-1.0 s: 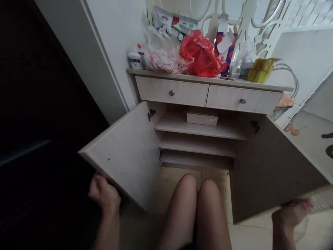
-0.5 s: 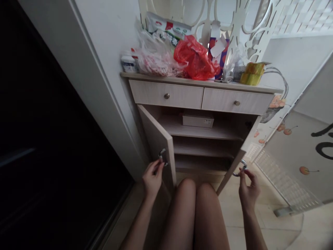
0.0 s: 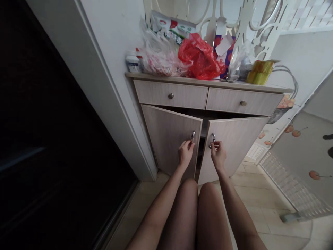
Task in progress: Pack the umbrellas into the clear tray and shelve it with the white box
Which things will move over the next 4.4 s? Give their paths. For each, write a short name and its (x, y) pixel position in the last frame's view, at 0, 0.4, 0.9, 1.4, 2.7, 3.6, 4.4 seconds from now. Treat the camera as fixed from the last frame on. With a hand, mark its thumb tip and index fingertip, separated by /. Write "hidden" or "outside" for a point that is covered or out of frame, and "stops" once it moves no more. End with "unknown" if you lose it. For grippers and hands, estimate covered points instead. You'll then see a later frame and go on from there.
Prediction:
left cabinet door: (172, 141) (173, 139) (173, 138) (173, 137) (174, 139) (173, 138) (167, 147)
right cabinet door: (231, 147) (231, 144) (232, 142) (232, 142) (234, 144) (232, 143) (248, 162)
left hand: (194, 143)/(193, 143) (198, 136)/(198, 136) (198, 133)/(199, 133) (199, 132)/(199, 131) (189, 141)/(192, 135) (199, 132)/(200, 131) (178, 157)/(178, 155)
right hand: (213, 142)/(213, 144) (208, 133)/(208, 136) (206, 129)/(207, 132) (205, 128)/(207, 130) (213, 145)/(214, 133) (204, 131)/(205, 132) (251, 176)/(248, 177)

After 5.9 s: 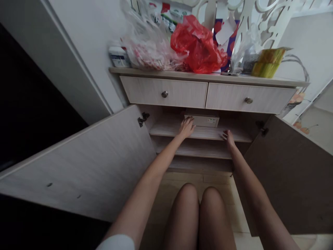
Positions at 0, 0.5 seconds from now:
left hand: (194, 126)/(195, 120) (190, 124)/(188, 119)

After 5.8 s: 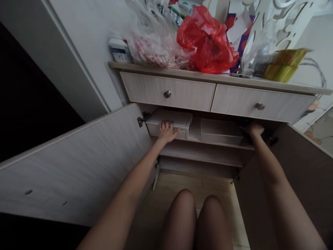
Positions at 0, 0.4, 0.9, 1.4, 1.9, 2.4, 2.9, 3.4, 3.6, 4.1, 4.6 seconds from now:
left cabinet door: (86, 170) (86, 170) (86, 170) (86, 170) (86, 170) (86, 170) (113, 169) (133, 168) (156, 156) (169, 146) (170, 144)
right cabinet door: (291, 191) (291, 191) (291, 191) (291, 191) (291, 191) (291, 191) (280, 186) (269, 181) (252, 165) (240, 152) (240, 149)
clear plastic tray: (221, 131) (221, 131) (215, 131) (208, 131) (210, 132) stops
left hand: (178, 129)/(172, 122) (179, 129)/(172, 122) (179, 129)/(172, 122) (179, 128)/(172, 122) (178, 127)/(172, 122) (165, 137)/(165, 129) unknown
right hand: (240, 125)/(254, 122) (236, 132)/(244, 132) (228, 132)/(226, 132) (220, 135)/(220, 137) (225, 142)/(223, 137) (225, 196)/(221, 191) unknown

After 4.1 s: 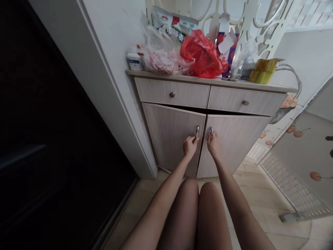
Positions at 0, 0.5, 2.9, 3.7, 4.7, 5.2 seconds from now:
left cabinet door: (173, 138) (174, 137) (174, 138) (173, 141) (144, 155) (120, 159)
right cabinet door: (234, 144) (234, 142) hidden (236, 150) (263, 170) (273, 170)
left hand: (197, 138)/(197, 139) (199, 134)/(199, 135) (201, 123)/(198, 128) (191, 142)/(191, 144) (130, 171)/(129, 168) (89, 167)/(88, 172)

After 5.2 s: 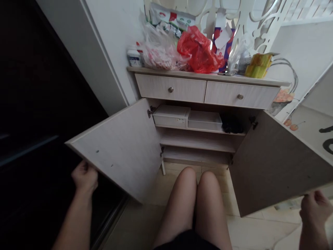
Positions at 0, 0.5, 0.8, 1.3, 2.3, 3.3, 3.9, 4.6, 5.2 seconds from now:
left cabinet door: (124, 149) (118, 143) stops
right cabinet door: (261, 157) (269, 155) stops
clear plastic tray: (204, 121) (204, 121) (204, 121) (206, 124) (201, 162) stops
black plaid folded umbrella: hidden hidden hidden hidden (226, 125) (225, 123) (202, 150) (198, 149) (198, 149)
left hand: (98, 154)/(96, 159) (150, 144)/(148, 141) (193, 124)/(195, 123) (192, 127)/(194, 129) (179, 165)/(181, 161) stops

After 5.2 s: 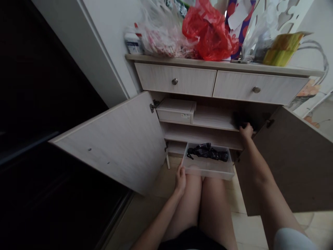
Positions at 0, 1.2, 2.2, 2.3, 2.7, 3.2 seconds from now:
navy folded umbrella: (240, 121) (206, 158) stops
dark floral folded umbrella: (248, 121) (248, 121) (233, 124) (224, 133) (211, 164) (207, 166)
right hand: (241, 127)/(243, 124) (221, 160)/(217, 156) (242, 131)/(244, 129) (239, 140)/(239, 137) (227, 167)/(224, 162) unknown

